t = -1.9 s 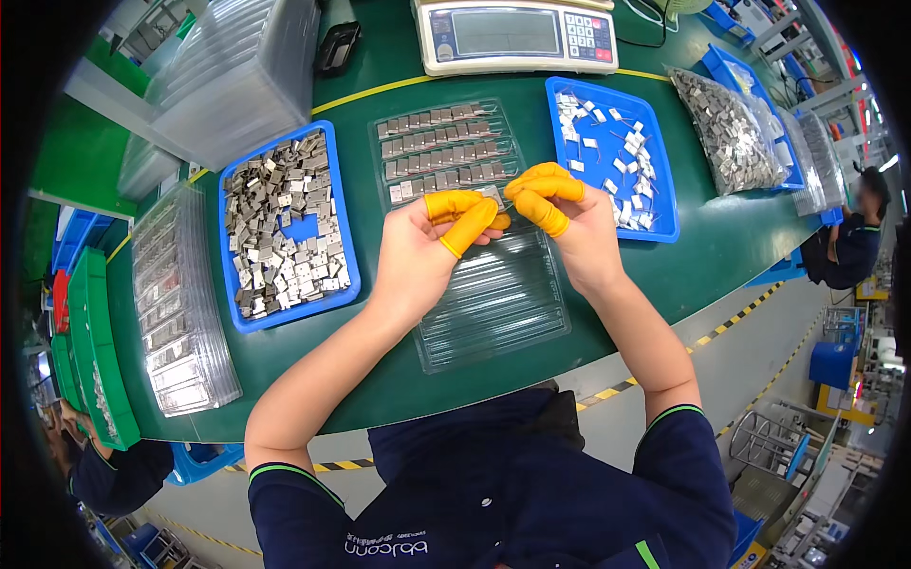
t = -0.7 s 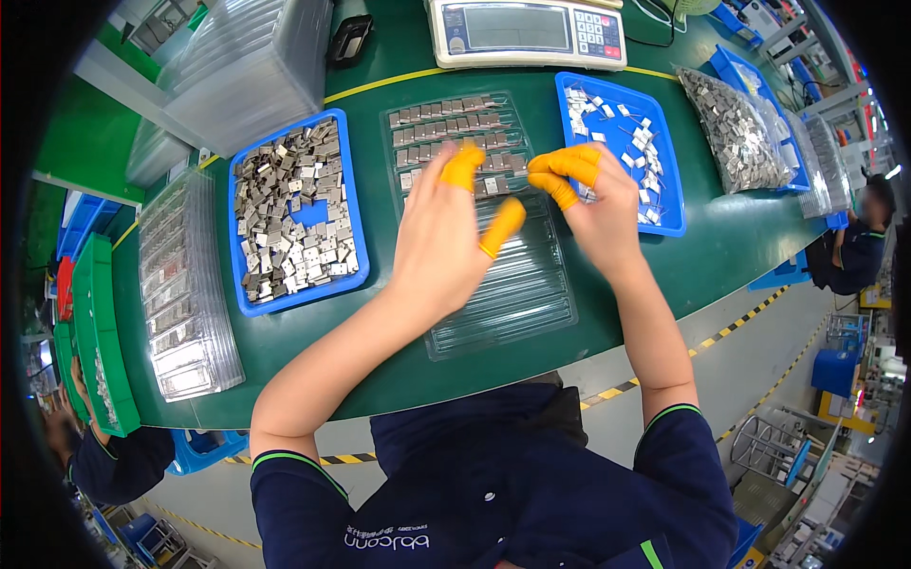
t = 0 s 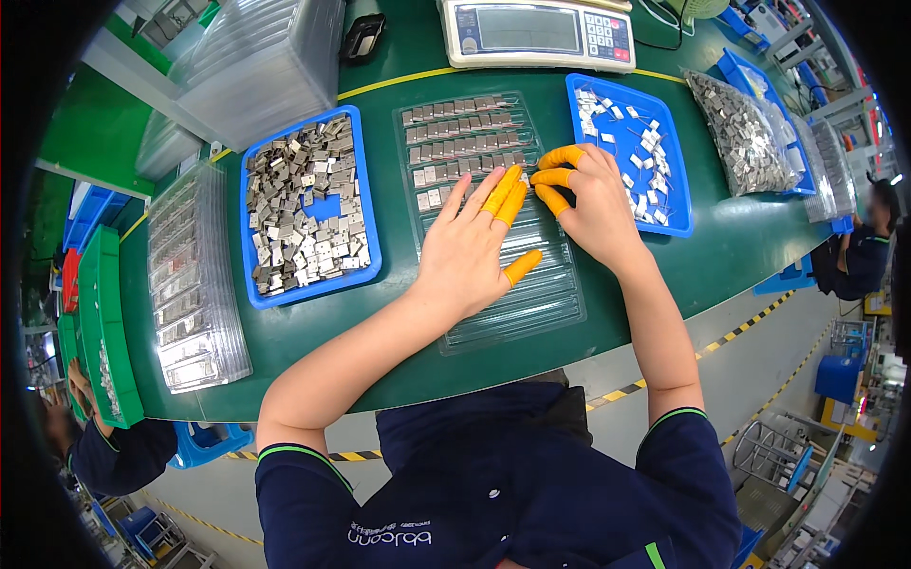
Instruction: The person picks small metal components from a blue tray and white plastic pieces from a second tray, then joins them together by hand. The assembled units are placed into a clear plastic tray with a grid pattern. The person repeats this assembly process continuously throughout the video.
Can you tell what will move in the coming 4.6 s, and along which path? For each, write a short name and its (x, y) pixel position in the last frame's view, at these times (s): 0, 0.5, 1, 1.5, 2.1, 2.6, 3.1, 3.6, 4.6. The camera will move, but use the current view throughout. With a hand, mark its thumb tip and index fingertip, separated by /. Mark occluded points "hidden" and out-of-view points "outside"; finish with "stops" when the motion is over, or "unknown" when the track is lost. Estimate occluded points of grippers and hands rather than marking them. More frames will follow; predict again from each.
small metal shell: hidden hidden hidden hidden (384, 208) (412, 203) (437, 214) (455, 239) hidden
white plastic piece with wire: hidden hidden hidden (639, 159) (634, 144) (562, 155) (455, 205) (463, 240) hidden
left hand: (539, 253)/(519, 186) (499, 215)/(494, 138) (317, 216)/(311, 199) (311, 229)/(300, 208) (370, 225)/(373, 205) (381, 207)/(391, 185) (417, 227)/(420, 212) (435, 246)/(435, 228) (481, 381)/(480, 323)
right hand: (556, 188)/(546, 174) (618, 169)/(627, 161) (614, 182)/(623, 176) (649, 148)/(652, 140) (638, 136)/(639, 129) (578, 167)/(571, 145) (468, 229)/(457, 193) (472, 249)/(467, 222) (451, 232)/(444, 219)

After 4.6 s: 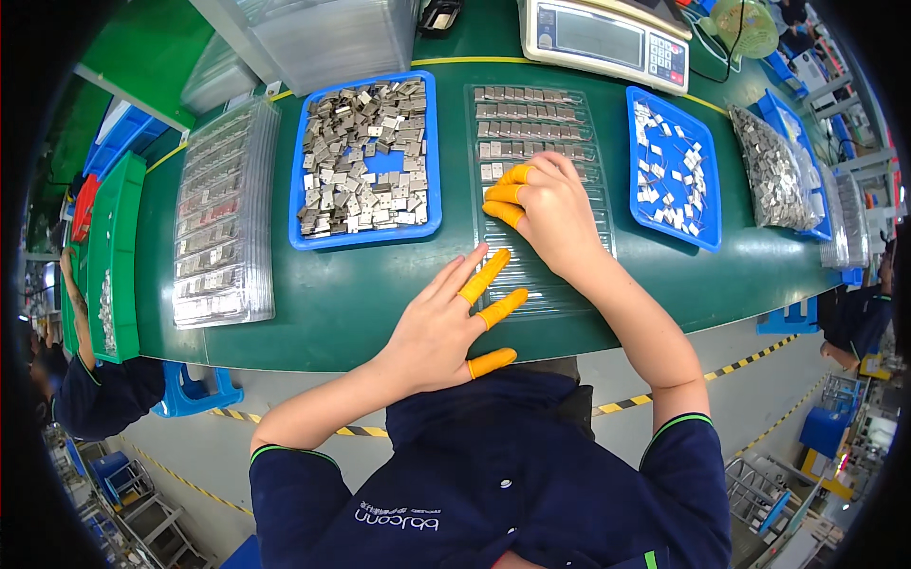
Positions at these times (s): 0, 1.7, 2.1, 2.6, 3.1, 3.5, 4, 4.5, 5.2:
small metal shell: hidden (419, 193) (420, 191) (443, 193) (447, 194) (453, 198) (470, 218) (502, 196) (501, 191)
white plastic piece with wire: hidden (647, 140) (619, 120) (472, 176) (465, 191) (466, 196) hidden hidden hidden
left hand: (512, 355)/(521, 297) (413, 205)/(400, 193) (413, 202)/(401, 187) (433, 204)/(428, 182) (439, 209)/(437, 183) (443, 215)/(443, 191) (458, 229)/(460, 204) (507, 315)/(517, 279) (512, 323)/(518, 287)
right hand: (504, 208)/(500, 195) (659, 151)/(656, 140) (635, 129)/(626, 118) (493, 182)/(489, 160) (482, 197)/(480, 179) (479, 207)/(476, 192) (477, 226)/(472, 212) (523, 200)/(524, 186) (591, 164)/(594, 148)

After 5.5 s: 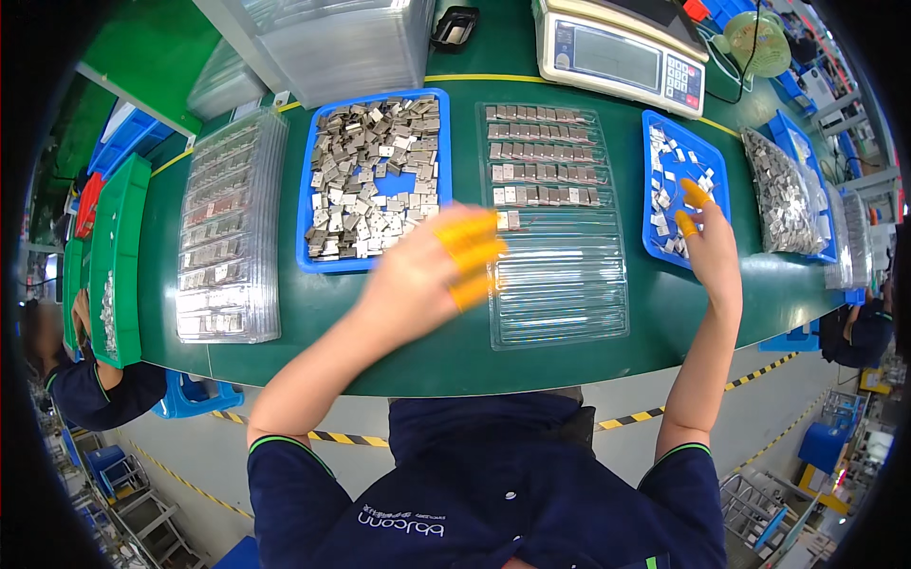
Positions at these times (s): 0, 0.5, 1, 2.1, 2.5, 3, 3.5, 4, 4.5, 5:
small metal shell: hidden (415, 200) (463, 191) (483, 210) (487, 222) (507, 248) (524, 220) stops
white plastic piece with wire: hidden (660, 197) (680, 181) (562, 184) (503, 223) (514, 251) hidden hidden hidden hidden
left hand: (481, 279)/(489, 243) (408, 212)/(403, 200) (451, 197)/(456, 182) (473, 218)/(469, 199) (479, 231)/(478, 212) (496, 252)/(499, 235) (527, 341)/(534, 311) (531, 341)/(541, 311) (415, 218)/(404, 198) (429, 213)/(424, 197)
right hand: (673, 219)/(681, 194) (666, 210)/(671, 201) (683, 188)/(689, 185) (577, 187)/(567, 166) (522, 234)/(518, 203) (513, 256)/(510, 236) (547, 226)/(547, 211) (559, 210)/(564, 195) (665, 216)/(670, 205) (646, 211)/(656, 201)

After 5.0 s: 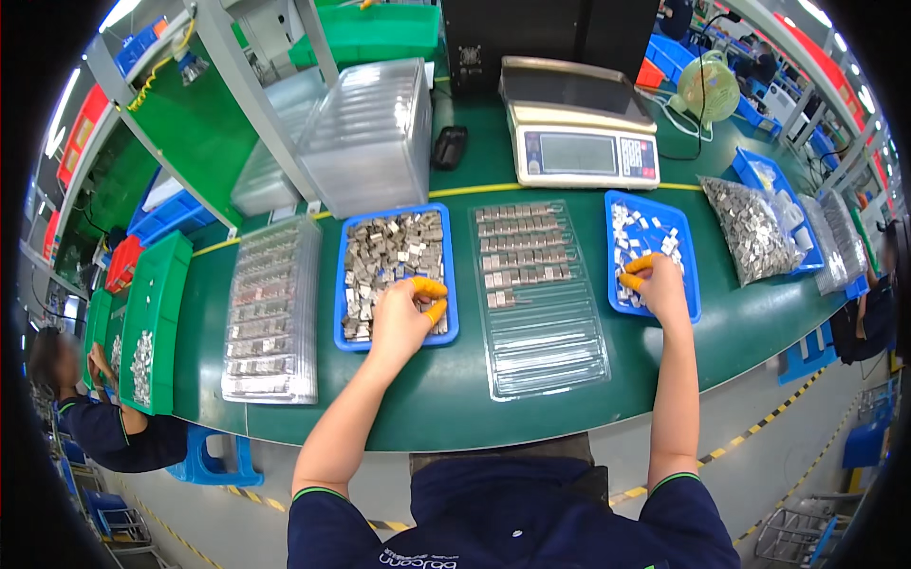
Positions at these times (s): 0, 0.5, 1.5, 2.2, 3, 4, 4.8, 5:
small metal shell: hidden (439, 275) (501, 279) (522, 313) (518, 312) hidden hidden hidden
white plastic piece with wire: hidden (623, 262) (514, 278) (530, 314) hidden hidden hidden hidden
left hand: (441, 305)/(437, 292) (439, 288)/(431, 268) (494, 290)/(495, 277) (503, 314)/(510, 298) (504, 315)/(510, 299) (491, 279)/(491, 256) (502, 321)/(507, 302) (510, 343)/(519, 313)
right hand: (624, 281)/(633, 270) (627, 266)/(635, 256) (525, 282)/(522, 266) (529, 319)/(520, 300) (523, 322)/(518, 305) (513, 308)/(509, 285) (510, 335)/(494, 293) (518, 353)/(495, 311)

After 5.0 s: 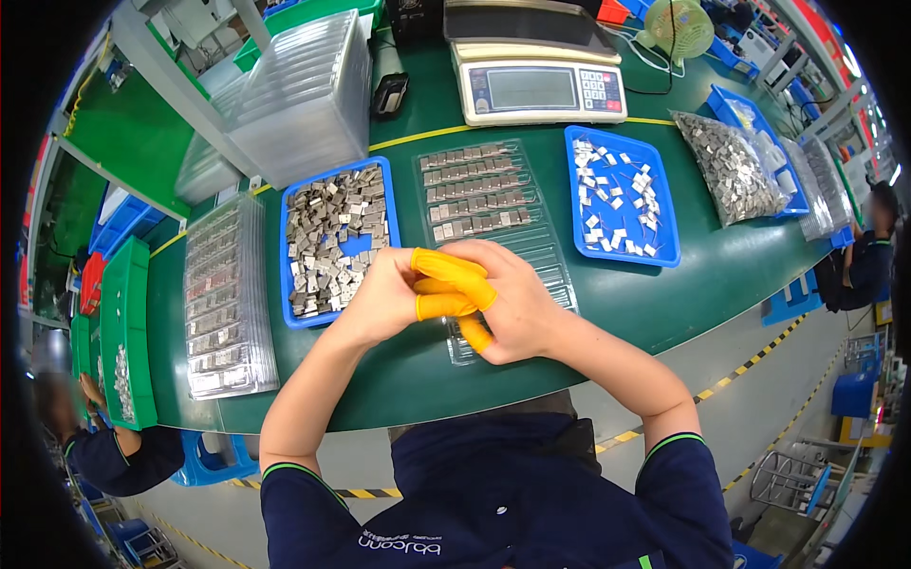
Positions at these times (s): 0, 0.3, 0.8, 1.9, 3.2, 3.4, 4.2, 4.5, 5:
small metal shell: hidden hidden hidden (456, 274) (456, 292) (452, 305) (482, 246) stops
white plastic piece with wire: hidden hidden (617, 199) (463, 267) hidden hidden hidden hidden hidden
left hand: (462, 304)/(470, 269) (360, 254)/(357, 234) (379, 250)/(365, 238) (444, 286)/(443, 270) (444, 298)/(446, 283) (438, 308)/(443, 289) (363, 247)/(350, 225) (369, 261)/(358, 246) (374, 240)/(365, 226)
right hand: (472, 314)/(438, 271) (609, 194)/(626, 175) (617, 202)/(625, 193) (475, 272)/(475, 253) (462, 298)/(457, 284) (460, 308)/(454, 294) (561, 195)/(561, 179) (602, 213)/(604, 195) (600, 210)/(602, 199)

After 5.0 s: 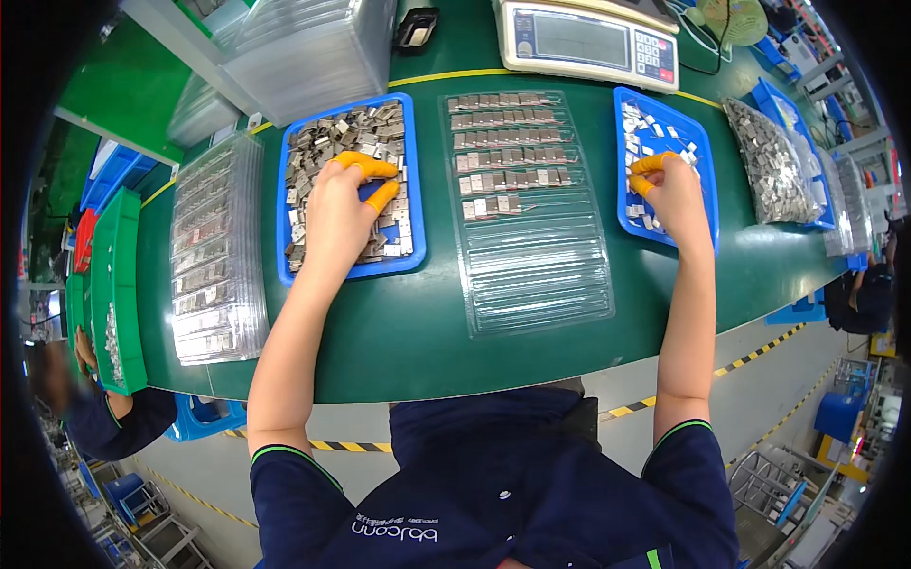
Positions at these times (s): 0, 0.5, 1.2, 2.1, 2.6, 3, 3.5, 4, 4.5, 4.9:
small metal shell: hidden (380, 178) (487, 204) (508, 245) (543, 192) (525, 207) stops
white plastic piece with wire: hidden (638, 149) (520, 188) (516, 246) hidden hidden hidden hidden hidden hidden
left hand: (386, 186)/(377, 169) (377, 187)/(368, 172) (472, 218)/(473, 199) (489, 252)/(491, 231) (406, 179)/(404, 160) (378, 168)/(374, 150) (446, 206)/(457, 177) (498, 262)/(509, 223) (511, 262)/(518, 214) (378, 162)/(372, 139)
right hand: (640, 180)/(643, 169) (649, 149)/(652, 122) (525, 192)/(522, 175) (517, 251)/(505, 229) (552, 200)/(551, 185) (542, 211)/(540, 197) (578, 200)/(580, 177) (553, 218)/(540, 201) (551, 209)/(539, 195) (629, 164)/(633, 147)

